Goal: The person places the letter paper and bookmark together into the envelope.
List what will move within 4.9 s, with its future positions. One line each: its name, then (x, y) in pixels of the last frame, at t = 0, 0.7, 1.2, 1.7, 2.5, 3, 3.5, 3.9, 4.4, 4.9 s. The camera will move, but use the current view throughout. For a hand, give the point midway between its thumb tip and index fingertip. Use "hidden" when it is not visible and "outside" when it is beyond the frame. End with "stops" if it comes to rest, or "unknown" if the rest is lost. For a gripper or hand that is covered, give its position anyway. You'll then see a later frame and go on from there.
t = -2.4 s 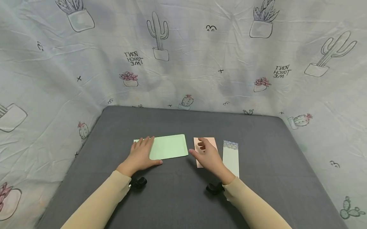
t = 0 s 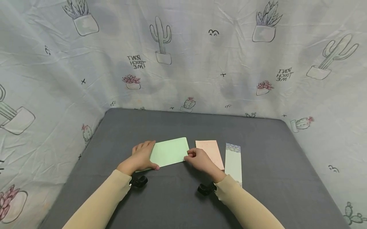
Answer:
left hand: (155, 154) (159, 156) stops
right hand: (184, 157) (186, 158) (187, 156) (195, 151) (218, 154) (217, 154) (216, 151) stops

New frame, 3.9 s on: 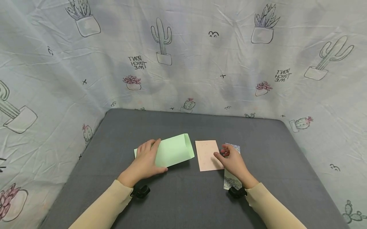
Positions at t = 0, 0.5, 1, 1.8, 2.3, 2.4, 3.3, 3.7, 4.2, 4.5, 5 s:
pink letter paper: (209, 155) (209, 155) (209, 155) (209, 155) (209, 155) (209, 154) (208, 151) (216, 141) (215, 141) (210, 145) (207, 155)
right hand: (217, 150) (216, 149) (215, 149) (215, 149) (215, 152) (215, 154) (217, 154) (227, 144) (227, 143) (222, 146) (217, 147)

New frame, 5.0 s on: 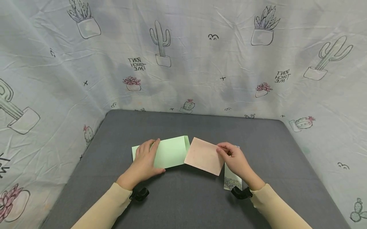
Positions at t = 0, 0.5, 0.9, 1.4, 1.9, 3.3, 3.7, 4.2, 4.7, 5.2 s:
light green envelope: (162, 153) (163, 158) (163, 162) (165, 162) (164, 162) (166, 164) (165, 164) (165, 162) (164, 162) (169, 161)
pink letter paper: (205, 156) (206, 154) (207, 164) (207, 164) (207, 164) (206, 166) (206, 163) (206, 164) (208, 164) (207, 161)
right hand: (215, 149) (217, 149) (216, 156) (214, 155) (213, 154) (209, 156) (210, 154) (210, 153) (211, 152) (209, 149)

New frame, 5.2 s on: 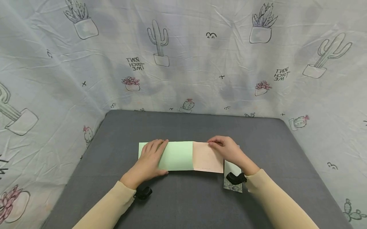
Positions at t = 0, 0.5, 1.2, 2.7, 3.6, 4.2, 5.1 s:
pink letter paper: (204, 157) (199, 152) (193, 155) (194, 154) hidden hidden hidden
right hand: (206, 145) (208, 142) (206, 152) (197, 156) (208, 159) (214, 165) (223, 161)

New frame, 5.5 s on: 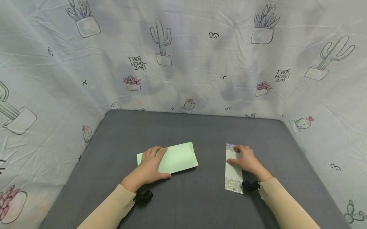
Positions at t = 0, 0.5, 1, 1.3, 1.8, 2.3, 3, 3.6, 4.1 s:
bookmark with patterned ends: (234, 168) (233, 168) (231, 167) (233, 170) (236, 170) (233, 158) (234, 154) (227, 150) (225, 150)
right hand: (230, 155) (232, 152) (235, 151) (239, 152) (249, 152) (254, 146) (255, 145) (249, 144) (247, 144)

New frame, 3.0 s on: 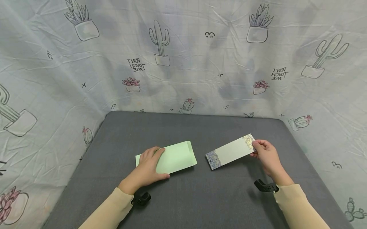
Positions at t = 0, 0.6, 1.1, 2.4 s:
bookmark with patterned ends: (231, 151) (225, 148) (223, 148) (216, 141)
right hand: (253, 143) (246, 142) (244, 142) (239, 140)

